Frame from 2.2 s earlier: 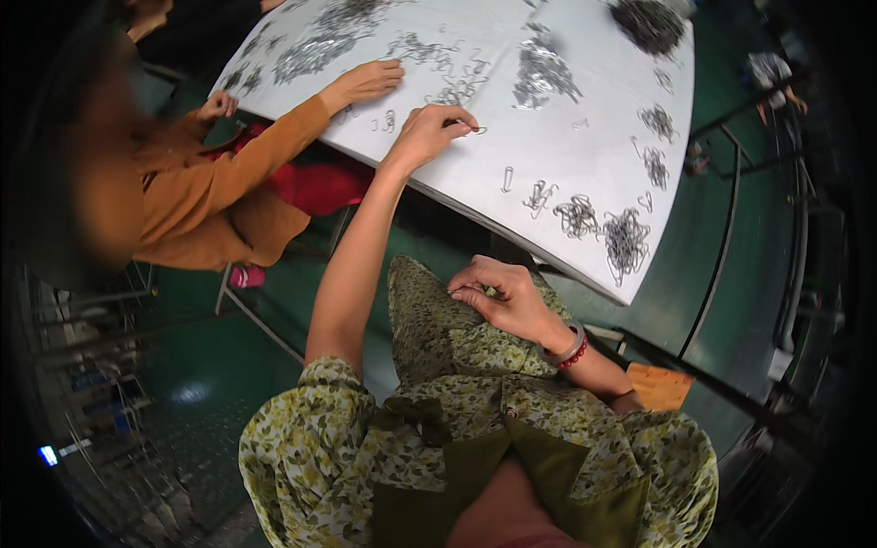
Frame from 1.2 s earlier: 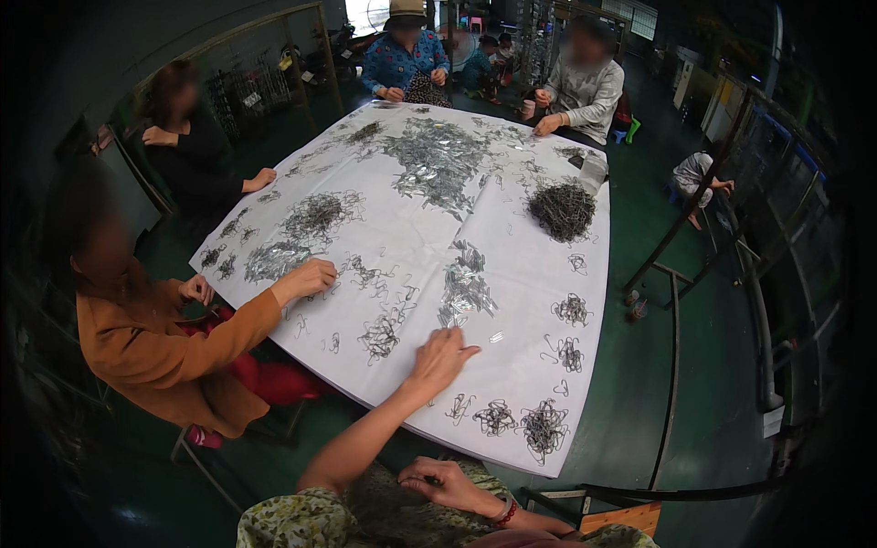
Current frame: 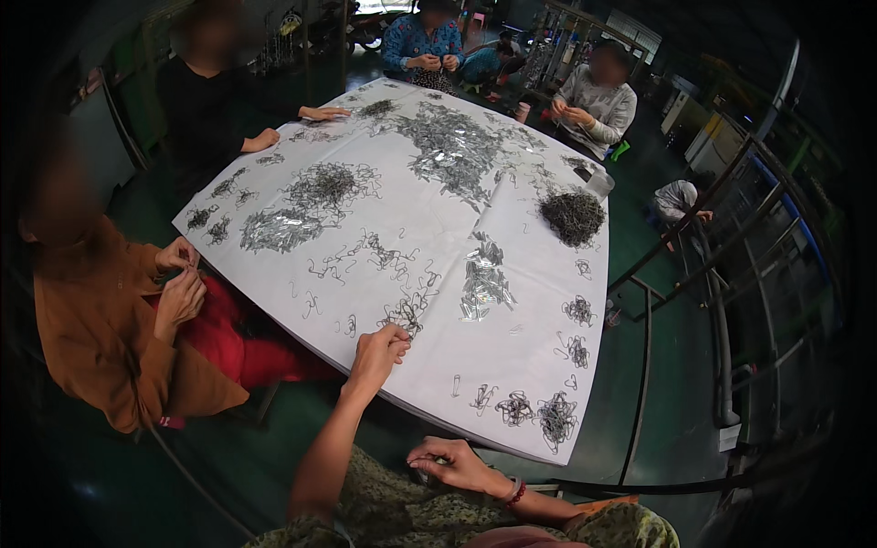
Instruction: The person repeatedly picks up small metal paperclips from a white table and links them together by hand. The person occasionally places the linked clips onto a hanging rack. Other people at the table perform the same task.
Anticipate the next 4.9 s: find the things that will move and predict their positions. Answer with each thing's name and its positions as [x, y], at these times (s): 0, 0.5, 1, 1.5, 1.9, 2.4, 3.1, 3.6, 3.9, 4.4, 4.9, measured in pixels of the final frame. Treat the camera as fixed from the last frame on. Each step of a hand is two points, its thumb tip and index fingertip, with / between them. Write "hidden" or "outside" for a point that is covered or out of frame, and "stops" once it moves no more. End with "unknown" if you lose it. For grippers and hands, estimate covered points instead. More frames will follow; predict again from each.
chain of linked metal clips: [411, 464] [409, 432] [438, 429] [432, 424] [412, 435] [417, 436] [399, 446] [396, 434] [390, 428] [404, 440] [404, 441]
left hand: [407, 343]/[405, 338] [408, 427]/[406, 418] [433, 439]/[429, 430] [421, 431]/[411, 429] [414, 437]/[404, 434] [417, 434]/[407, 433] [395, 442]/[388, 444] [389, 432]/[384, 428] [390, 428]/[386, 424] [400, 439]/[395, 434] [399, 450]/[390, 431]
right hand: [414, 464]/[409, 458] [417, 439]/[410, 428] [442, 428]/[438, 416] [441, 421]/[436, 410] [528, 306]/[529, 293] [516, 309]/[517, 305] [478, 311]/[473, 301] [417, 444]/[410, 432] stops

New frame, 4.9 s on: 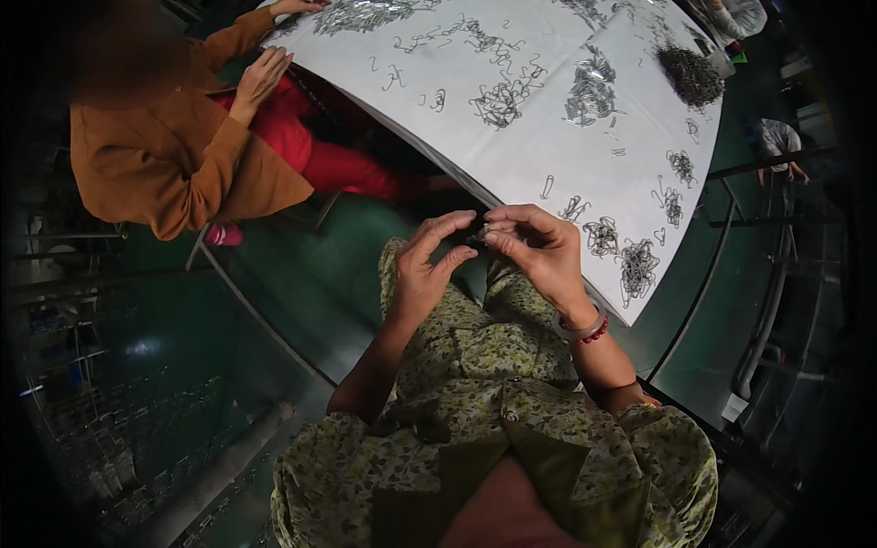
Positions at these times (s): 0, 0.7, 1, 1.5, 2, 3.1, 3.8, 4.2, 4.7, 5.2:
chain of linked metal clips: [481, 233] [495, 247] [495, 246] [491, 256] [488, 256] [500, 229] [508, 239] [504, 236] [515, 232] [508, 234]
left hand: [471, 246]/[466, 219] [482, 124]/[480, 119] [485, 113]/[486, 106] [494, 119]/[489, 115] [490, 119]/[484, 117] [494, 231]/[491, 223] [495, 238]/[496, 233] [500, 230]/[500, 221] [504, 231]/[503, 223] [481, 186]/[483, 167]
right hand: [493, 234]/[489, 215] [500, 253]/[497, 240] [498, 253]/[496, 238] [498, 262]/[495, 246] [496, 261]/[492, 245] [507, 236]/[502, 219] [616, 161]/[611, 159] [584, 165]/[582, 158] [526, 233]/[526, 226] [524, 236]/[520, 222]

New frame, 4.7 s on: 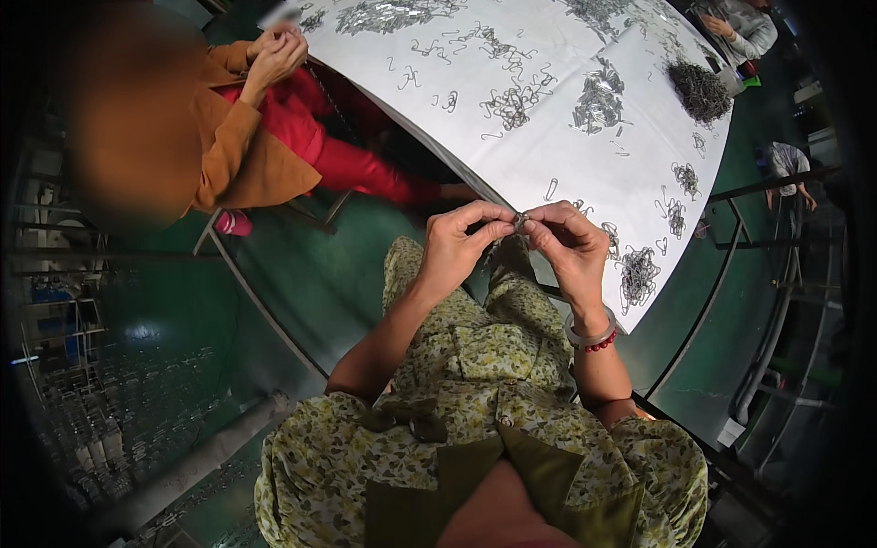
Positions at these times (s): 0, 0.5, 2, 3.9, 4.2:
chain of linked metal clips: [518, 226] [511, 227] [530, 223] [508, 244] [512, 244]
bent wire clip: [492, 136] [492, 136] [531, 217] hidden hidden
left hand: [507, 225]/[507, 217] [487, 181]/[491, 162] [521, 220]/[518, 213] [475, 132]/[478, 127] [478, 115]/[475, 110]
right hand: [529, 228]/[529, 220] [526, 231]/[524, 216] [540, 231]/[547, 207] [519, 249]/[522, 227] [517, 250]/[520, 232]

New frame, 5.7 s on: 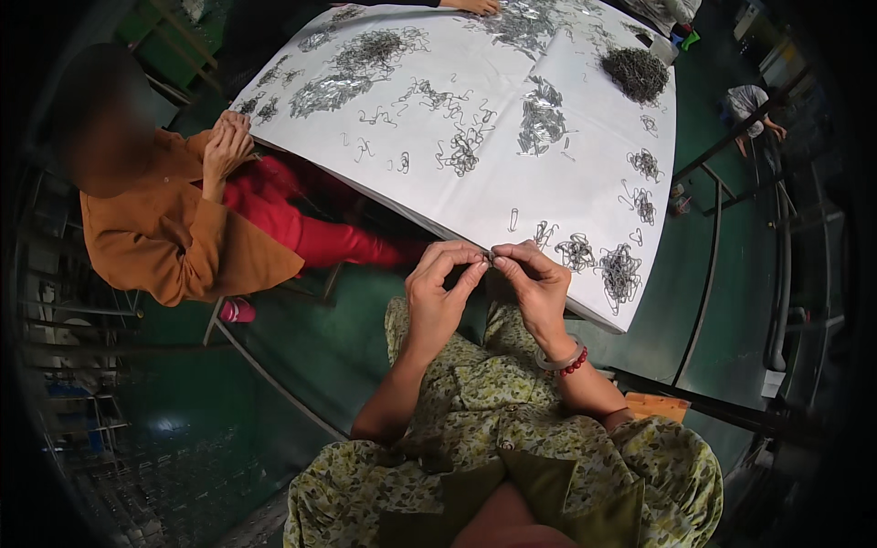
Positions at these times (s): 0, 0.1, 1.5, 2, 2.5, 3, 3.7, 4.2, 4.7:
chain of linked metal clips: [489, 259] [488, 257] [490, 256] [481, 254] [474, 267] [468, 268] [472, 246] [470, 254] [464, 236]
left hand: [483, 264]/[475, 257] [482, 265]/[474, 258] [480, 259]/[476, 249] [476, 262]/[472, 253] [466, 270]/[464, 254] [431, 169]/[432, 166] [455, 235]/[453, 227] [463, 253]/[460, 247] [452, 250]/[448, 245]
right hand: [495, 261]/[495, 248] [492, 264]/[493, 250] [497, 248]/[495, 242] [487, 253]/[485, 248] [482, 264]/[479, 260] [470, 267]/[469, 261] [479, 250]/[473, 237] [478, 255]/[474, 240] [605, 58]/[616, 40]

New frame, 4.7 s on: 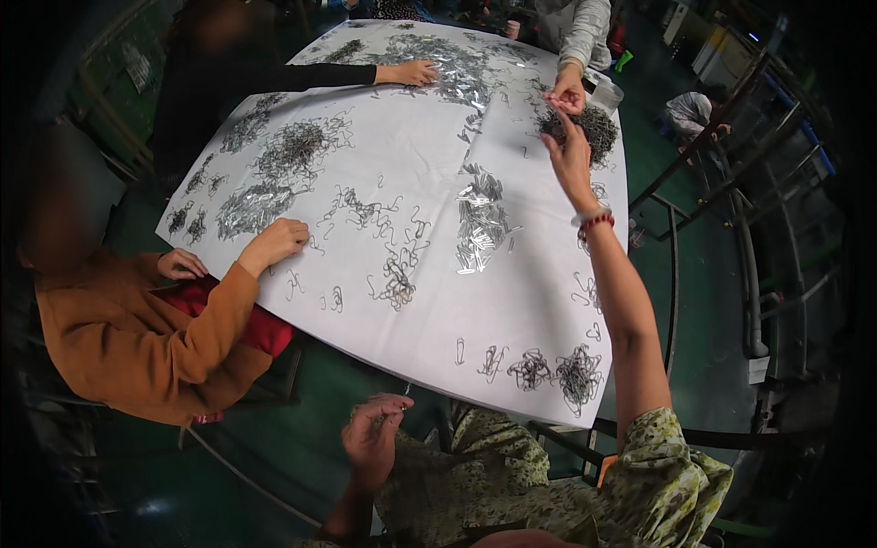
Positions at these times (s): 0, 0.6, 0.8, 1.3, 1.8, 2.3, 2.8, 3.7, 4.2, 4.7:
chain of linked metal clips: [408, 395] [401, 388] [401, 396] [414, 451] [416, 433] [411, 426] [423, 429] [440, 418] [434, 415] [422, 422]
small flat metal piece: hidden [564, 126] [550, 165] [521, 305] [507, 311] stops
left hand: [398, 409]/[394, 409] [390, 403]/[388, 399] [393, 416]/[389, 412] [404, 440]/[401, 440] [406, 438]/[404, 436] [403, 426]/[401, 425] [414, 432]/[412, 430] [427, 417]/[423, 410] [429, 415]/[425, 408] [382, 363]/[381, 352]
right hand: [545, 137]/[556, 113] [575, 122]/[573, 120] [564, 161]/[558, 158] [528, 276]/[527, 260] [512, 284]/[515, 273] [511, 234]/[509, 235] [511, 271]/[506, 264] [445, 420]/[442, 413] [438, 420]/[436, 413] [428, 425]/[424, 418]

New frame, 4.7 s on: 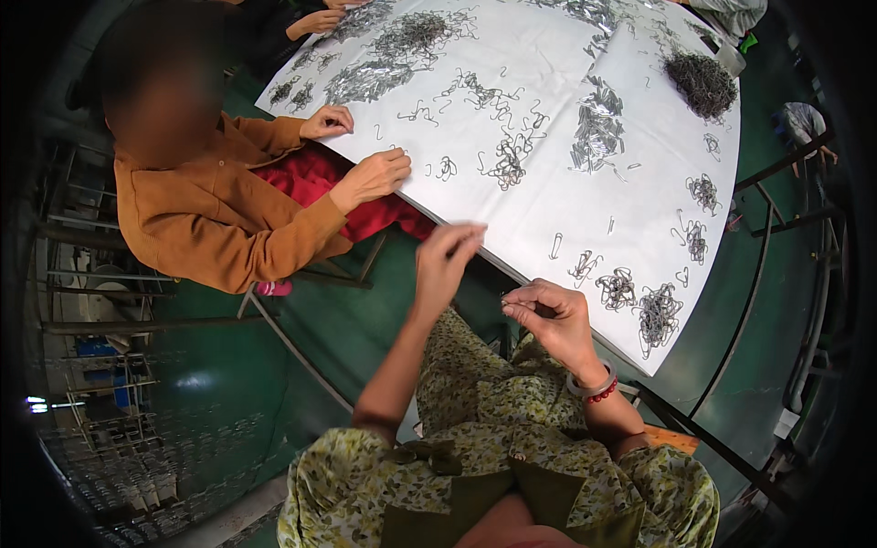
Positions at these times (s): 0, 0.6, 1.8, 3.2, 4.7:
chain of linked metal clips: [503, 304] [500, 323] [474, 336] [499, 286] [483, 304]
left hand: [477, 238]/[479, 226] [484, 155]/[482, 153] [623, 246]/[619, 240] [494, 282]/[493, 273] [473, 283]/[472, 281]
right hand: [507, 309]/[506, 300] [503, 325]/[503, 314] [482, 345]/[477, 335] [509, 281]/[506, 264] [615, 169]/[615, 167]

